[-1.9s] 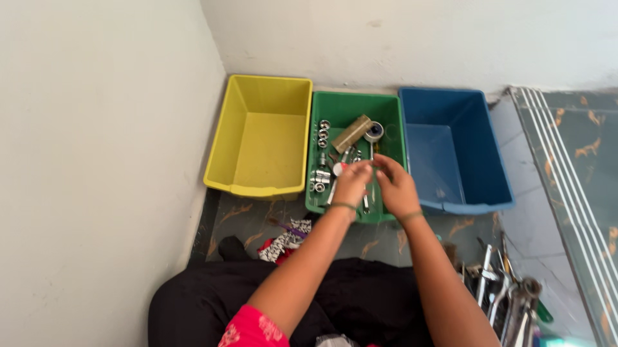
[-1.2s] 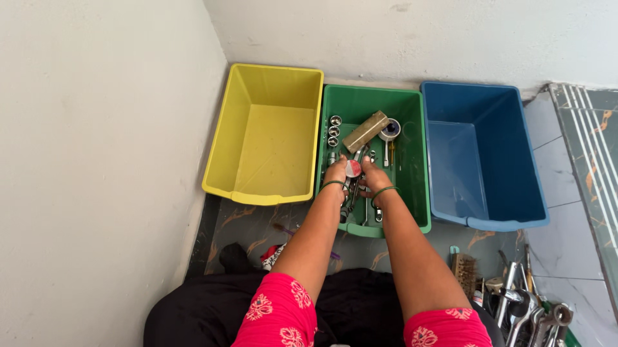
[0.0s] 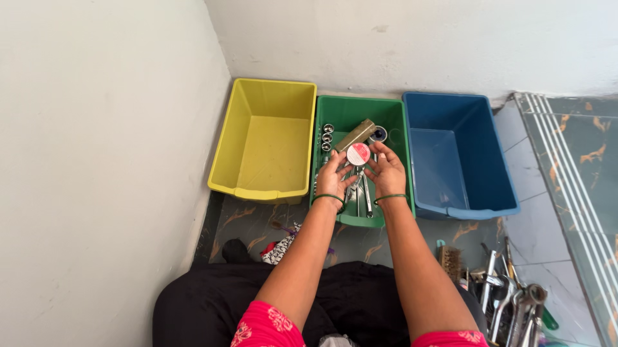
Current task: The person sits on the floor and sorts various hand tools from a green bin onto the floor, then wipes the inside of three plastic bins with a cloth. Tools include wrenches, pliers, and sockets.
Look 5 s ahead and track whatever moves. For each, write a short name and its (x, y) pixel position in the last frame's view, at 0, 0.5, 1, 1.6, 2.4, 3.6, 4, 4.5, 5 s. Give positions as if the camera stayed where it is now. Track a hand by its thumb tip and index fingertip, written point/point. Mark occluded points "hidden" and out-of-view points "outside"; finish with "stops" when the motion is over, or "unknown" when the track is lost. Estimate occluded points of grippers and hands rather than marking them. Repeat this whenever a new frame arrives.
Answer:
small round red and white tin: (358, 154) (397, 200) (505, 301) hidden hidden hidden hidden hidden hidden
left hand: (333, 152)/(346, 152) (366, 199)/(377, 191) (471, 299)/(476, 282) outside outside (348, 148)/(345, 144) (350, 137)/(343, 134) (353, 148)/(355, 146) (359, 157)/(355, 137)
right hand: (383, 154)/(377, 145) (414, 205)/(413, 190) (479, 311)/(497, 292) outside outside (354, 152)/(356, 144) (377, 142)/(368, 145) (375, 145)/(364, 145) (366, 148)/(370, 137)

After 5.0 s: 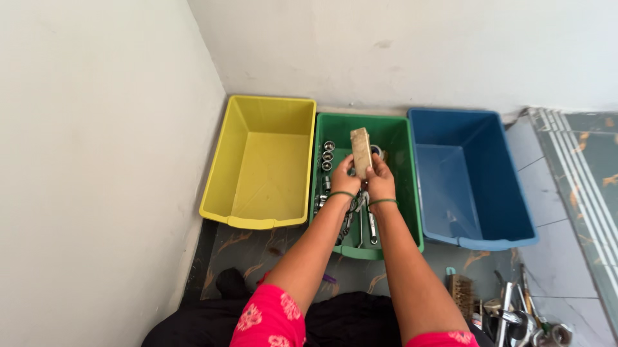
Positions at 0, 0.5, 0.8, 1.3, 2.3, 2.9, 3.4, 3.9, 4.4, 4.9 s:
tan rectangular block: (360, 152) (410, 219) (477, 291) outside outside outside stops
left hand: (361, 175)/(357, 154) (399, 242)/(400, 214) (459, 318)/(458, 280) outside outside outside (352, 197)/(355, 199) (341, 191)/(348, 198) (347, 202)/(349, 208) (350, 207)/(356, 204)
right hand: (369, 167)/(372, 154) (417, 237)/(420, 214) (482, 315)/(486, 280) outside outside outside/(557, 346) (362, 214)/(363, 198) (343, 220)/(344, 211) (348, 213)/(348, 213) (355, 208)/(352, 206)

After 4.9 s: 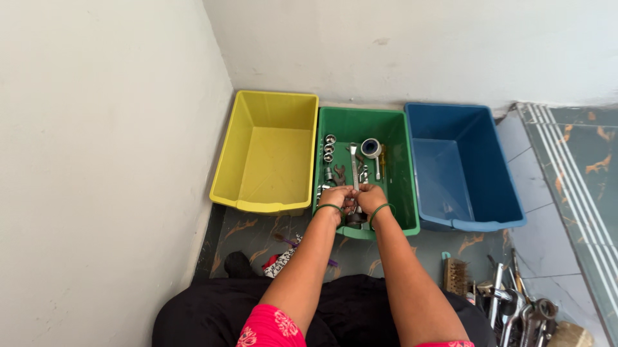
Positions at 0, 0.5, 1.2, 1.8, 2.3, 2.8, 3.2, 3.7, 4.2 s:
tan rectangular block: (570, 336) (570, 336) (570, 336) (570, 336) (570, 336) (570, 336) (570, 336) outside outside
large silver ring spanner: (354, 175) (385, 184) (507, 259) outside outside outside outside outside hidden
black tape roll: (354, 220) (377, 230) hidden hidden outside outside outside outside hidden
left hand: (348, 189)/(354, 187) (375, 199)/(380, 193) (477, 282)/(474, 263) outside/(528, 339) outside outside outside outside/(556, 341) (439, 251)/(437, 238)
right hand: (353, 190)/(351, 189) (379, 198)/(375, 193) (469, 264)/(467, 252) (560, 346)/(564, 329) outside outside outside outside (517, 316)/(525, 302)

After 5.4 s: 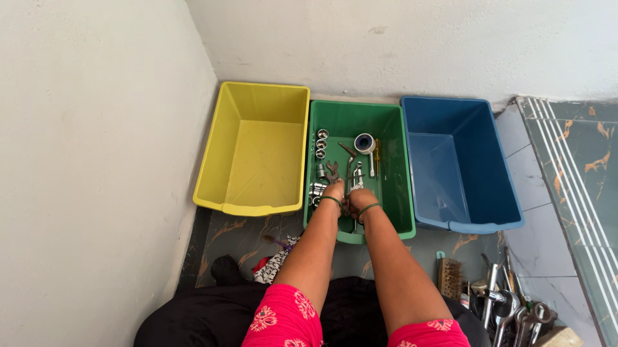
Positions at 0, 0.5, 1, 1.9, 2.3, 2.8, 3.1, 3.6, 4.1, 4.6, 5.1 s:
slim silver ring spanner: (349, 179) (351, 160) (430, 209) outside outside hidden hidden hidden hidden hidden hidden
left hand: (341, 179)/(345, 188) (350, 184)/(350, 179) (422, 239)/(419, 238) outside outside (493, 312)/(495, 295) (362, 190)/(362, 184) (328, 175)/(334, 179) (324, 170)/(332, 182) (329, 178)/(334, 183) (332, 182)/(331, 184)
right hand: (349, 193)/(346, 197) (351, 187)/(352, 174) (425, 251)/(421, 231) outside outside (502, 327)/(515, 302) (376, 209)/(376, 191) (324, 187)/(327, 181) (323, 198)/(323, 184) (329, 190)/(331, 182) (341, 204)/(345, 198)

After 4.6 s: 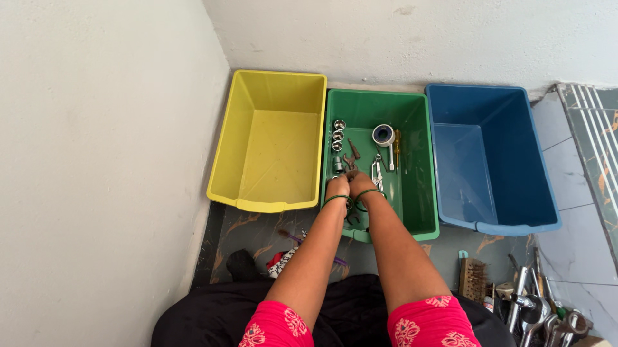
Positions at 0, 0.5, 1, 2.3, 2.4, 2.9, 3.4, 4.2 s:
bunch of chrome sockets: hidden hidden hidden (404, 206) (422, 225) outside outside outside
left hand: (342, 174)/(347, 180) (345, 179)/(344, 180) (347, 185)/(350, 179) (401, 208)/(404, 189) (419, 227)/(424, 209) (526, 338)/(529, 337) outside outside
right hand: (341, 187)/(344, 178) (354, 201)/(357, 195) (359, 187)/(363, 186) (416, 205)/(409, 195) (437, 224)/(430, 211) outside/(541, 340) outside outside

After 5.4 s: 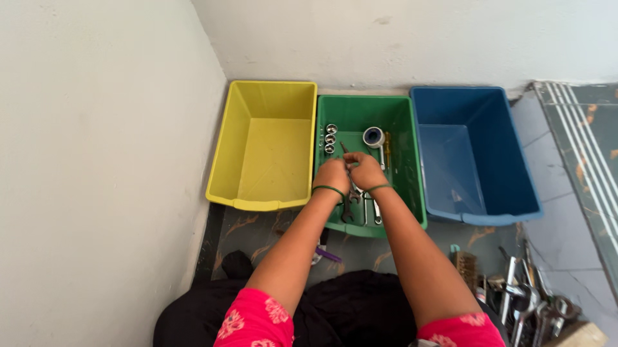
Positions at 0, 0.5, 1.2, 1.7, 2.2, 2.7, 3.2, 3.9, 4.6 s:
long chrome socket: (331, 165) (331, 165) (338, 166) (345, 161) (363, 161) (415, 206) (554, 332) outside hidden
short chrome socket: hidden hidden hidden hidden (349, 180) (397, 216) (494, 313) outside hidden
left hand: (345, 175)/(345, 168) (340, 192)/(337, 184) (342, 189)/(340, 185) (341, 182)/(342, 179) (345, 181)/(349, 173) (396, 217)/(399, 206) (487, 304)/(490, 296) outside outside
right hand: (349, 166)/(346, 156) (342, 185)/(334, 174) (346, 174)/(341, 170) (348, 168)/(352, 160) (363, 169)/(369, 153) (409, 207)/(412, 186) (519, 319)/(526, 289) outside outside

